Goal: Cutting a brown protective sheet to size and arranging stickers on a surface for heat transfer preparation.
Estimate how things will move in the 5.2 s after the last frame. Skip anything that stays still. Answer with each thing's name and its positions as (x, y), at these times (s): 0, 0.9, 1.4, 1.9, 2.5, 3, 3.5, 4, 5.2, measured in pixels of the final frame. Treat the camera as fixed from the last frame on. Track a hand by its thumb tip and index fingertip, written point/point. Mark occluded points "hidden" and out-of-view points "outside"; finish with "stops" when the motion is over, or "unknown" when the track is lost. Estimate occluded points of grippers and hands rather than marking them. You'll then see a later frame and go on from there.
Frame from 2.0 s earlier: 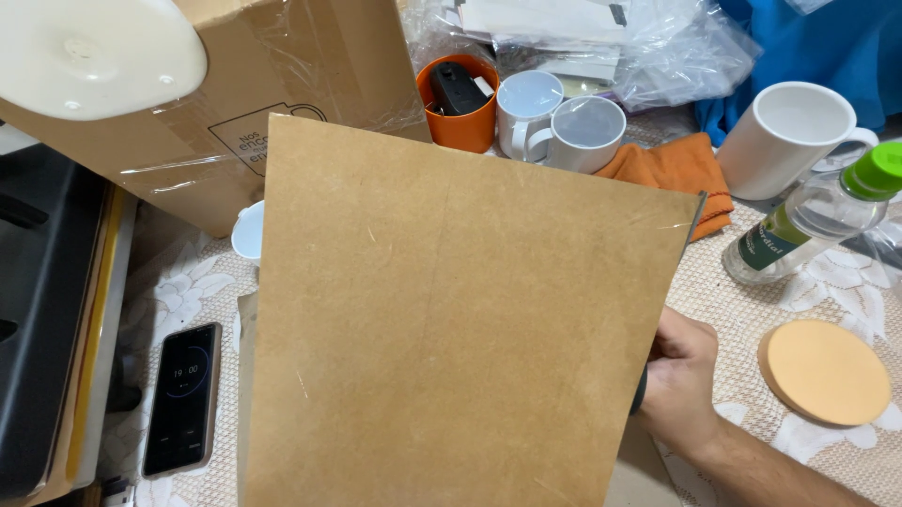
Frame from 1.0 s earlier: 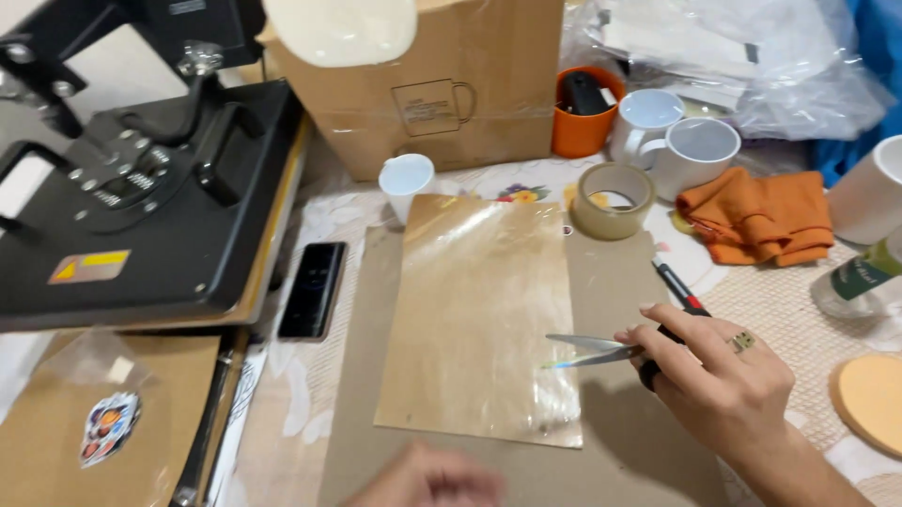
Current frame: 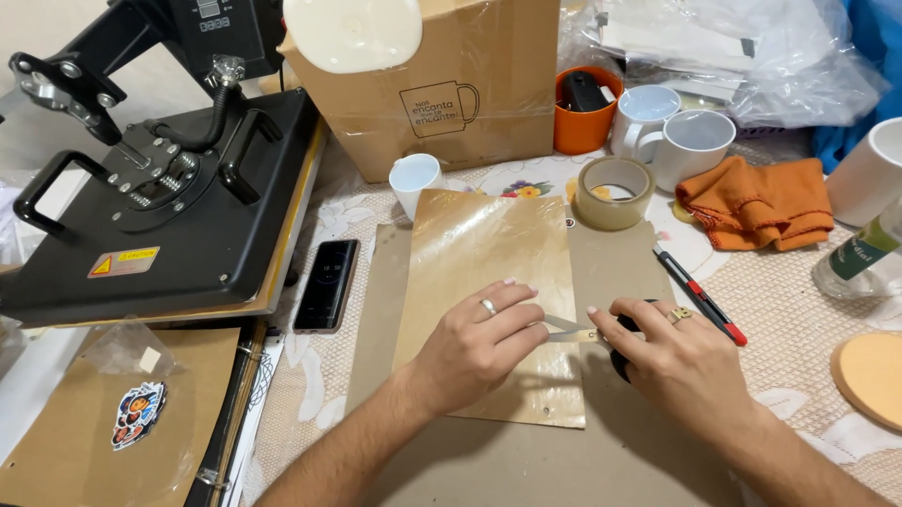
glossy brown sheet: (490, 289) (490, 289) (490, 289) (490, 289) (493, 316) (450, 358) (483, 356) (485, 353) (489, 386)
black-handled scissors: (595, 334) (616, 313) (649, 297) (637, 306) (627, 313) (655, 294) (684, 285) (678, 284) (651, 248)
left hand: (531, 324)/(537, 332) (472, 339)/(468, 331) (357, 385)/(350, 380) (277, 377)/(307, 336) (432, 285)/(439, 278) (389, 315)/(400, 295) (394, 324)/(364, 327) (392, 327)/(413, 314) (401, 343)/(431, 320)
right hand: (630, 329)/(597, 316) (620, 323)/(615, 304) (620, 310)/(627, 286) (614, 305)/(616, 312) (599, 331)/(613, 324) (623, 312)/(635, 303) (654, 300)/(663, 293) (650, 299)/(659, 292) (594, 270)/(622, 248)

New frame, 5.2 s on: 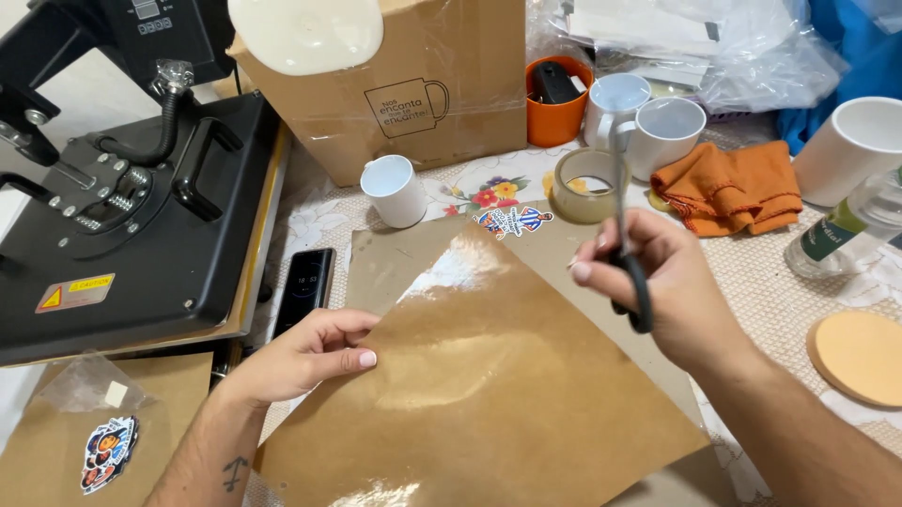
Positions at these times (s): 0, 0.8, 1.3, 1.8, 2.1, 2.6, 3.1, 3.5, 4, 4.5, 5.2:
glossy brown sheet: (472, 394) (468, 381) (490, 389) (495, 374) stops
black-handled scissors: (626, 246) (679, 290) (736, 313) (745, 313) stops
left hand: (379, 357)/(409, 330) (408, 318)/(434, 304) (465, 290)/(482, 250) (585, 463)/(603, 425) (586, 464)/(607, 426) (531, 412)/(525, 345) (477, 398)/(455, 334) (470, 398)/(453, 336) stops
right hand: (570, 272)/(597, 248) (644, 318)/(661, 296) (733, 353)/(742, 300) (631, 379)/(599, 347) (637, 346)/(662, 353) (574, 320)/(573, 312) (461, 234)/(450, 229) (501, 320)/(506, 322) (433, 162)/(432, 180) (428, 173)/(425, 173) (409, 256)/(418, 253)

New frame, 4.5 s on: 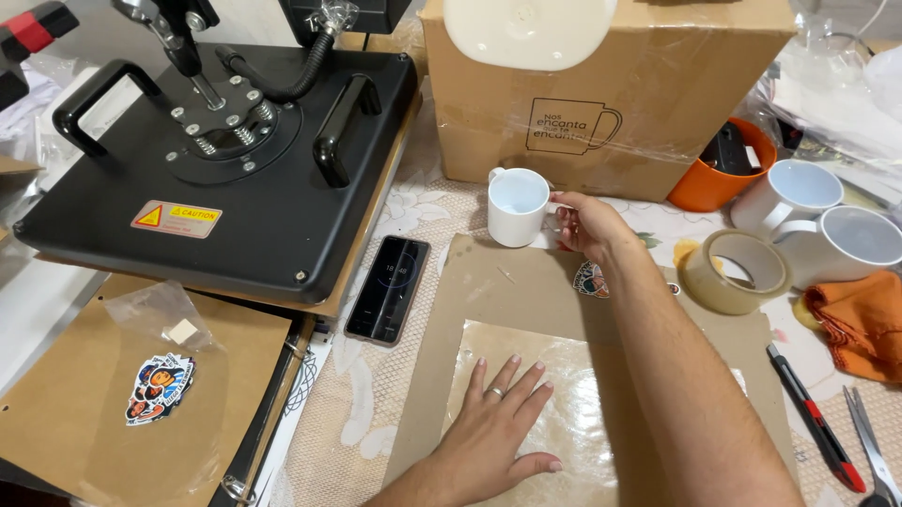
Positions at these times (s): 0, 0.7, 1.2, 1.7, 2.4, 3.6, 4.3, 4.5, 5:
black-handled scissors: (874, 451) (874, 451) (874, 451) (874, 451) (867, 460) outside outside outside outside
small piece of clear tape: (505, 272) (505, 272) (507, 272) (561, 448) (563, 416) (674, 464) (676, 463) (677, 463) (649, 418)
left hand: (562, 464)/(550, 388) (560, 464)/(550, 390) (560, 465)/(549, 392) (546, 447)/(554, 422) (550, 429)/(557, 412) (668, 483)/(676, 469) (677, 473)/(679, 460) (677, 475)/(678, 461) (670, 456)/(686, 434)
right hand: (555, 198)/(551, 196) (515, 283)/(525, 281) (526, 273)/(524, 280) (580, 462)/(583, 461) outside outside outside outside (680, 494)/(699, 504)

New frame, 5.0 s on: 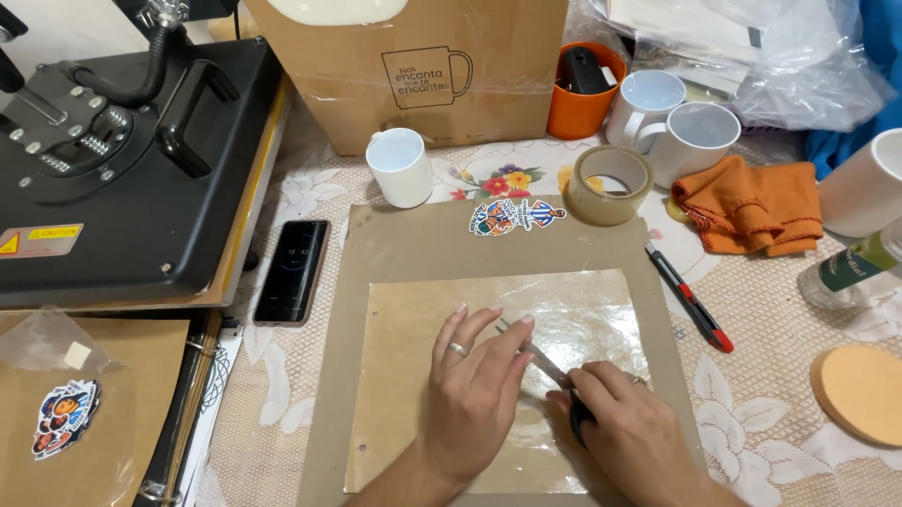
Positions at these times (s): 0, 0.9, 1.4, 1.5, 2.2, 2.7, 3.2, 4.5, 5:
black-handled scissors: (561, 380) hidden hidden hidden (688, 330) stops
striped-shirt figure sticker: (536, 213) (536, 213) (527, 212) (527, 211) (519, 244) (529, 393) (534, 399) (454, 316) (419, 316)
left hand: (525, 350)/(528, 325) (496, 450)/(487, 340) (495, 439)/(473, 327) (496, 438)/(472, 325) (480, 392)/(446, 328) outside/(513, 498) (508, 424)/(524, 413) (418, 423)/(377, 304) (414, 418)/(367, 304)
right hand: (561, 388)/(578, 393) (544, 241)/(533, 232) (541, 235)/(538, 194) (542, 235)/(532, 189) (533, 243)/(536, 239) (584, 453)/(561, 429) (567, 449)/(560, 446) (463, 304)/(455, 267) (418, 303)/(415, 264)

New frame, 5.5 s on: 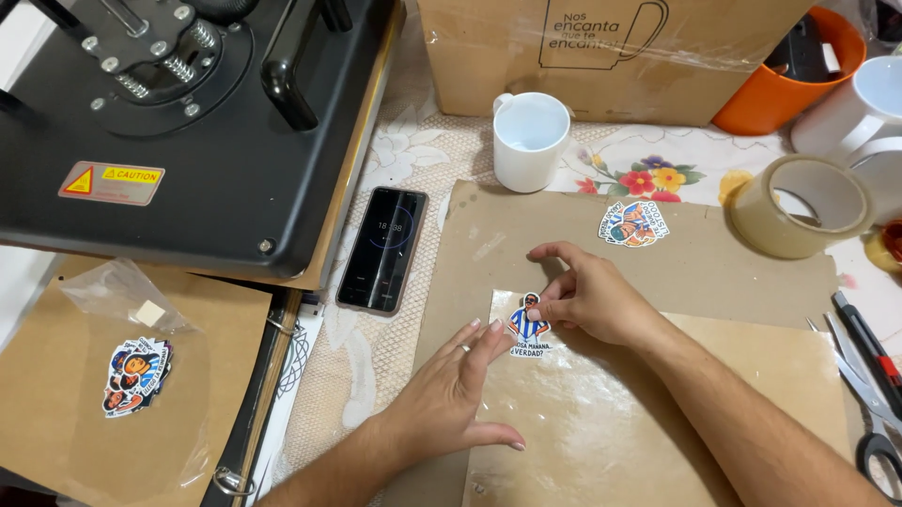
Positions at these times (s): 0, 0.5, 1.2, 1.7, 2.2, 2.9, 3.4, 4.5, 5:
black-handled scissors: (871, 408) (871, 408) (871, 408) (871, 408) (871, 408) (871, 408) (885, 415) outside outside
left hand: (525, 446)/(498, 327) (526, 446)/(497, 325) (527, 446)/(504, 328) (526, 447)/(511, 330) (583, 479)/(599, 399) outside/(693, 411) (652, 434)/(655, 415) (727, 486)/(741, 477) outside/(711, 485)
right hand: (528, 315)/(529, 261) (525, 318)/(531, 266) (528, 321)/(531, 266) (523, 320)/(538, 265) (630, 435)/(628, 401) outside outside outside (709, 503)/(732, 494)

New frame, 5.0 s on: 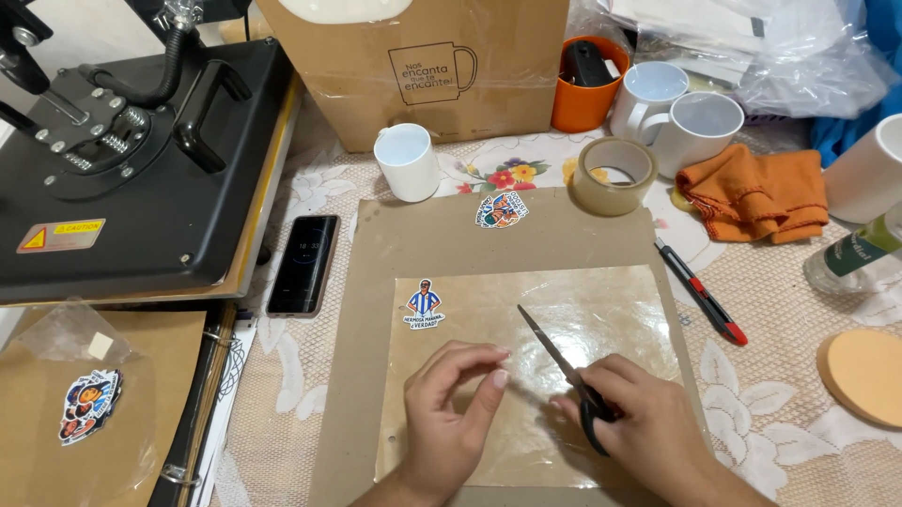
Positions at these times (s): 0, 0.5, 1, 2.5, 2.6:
black-handled scissors: (572, 377) (562, 359) (581, 297) stops
colorful cartoon sticker: (500, 210) (500, 210) (500, 210) (493, 401) (494, 400)
left hand: (503, 372)/(505, 358) (532, 398)/(553, 392) (408, 336)/(336, 268) (468, 430)/(451, 430) (469, 424)/(450, 426)
right hand: (557, 402)/(575, 392) (578, 381)/(581, 364) (525, 241)/(505, 226) (500, 378)/(510, 376) (502, 375)/(510, 376)

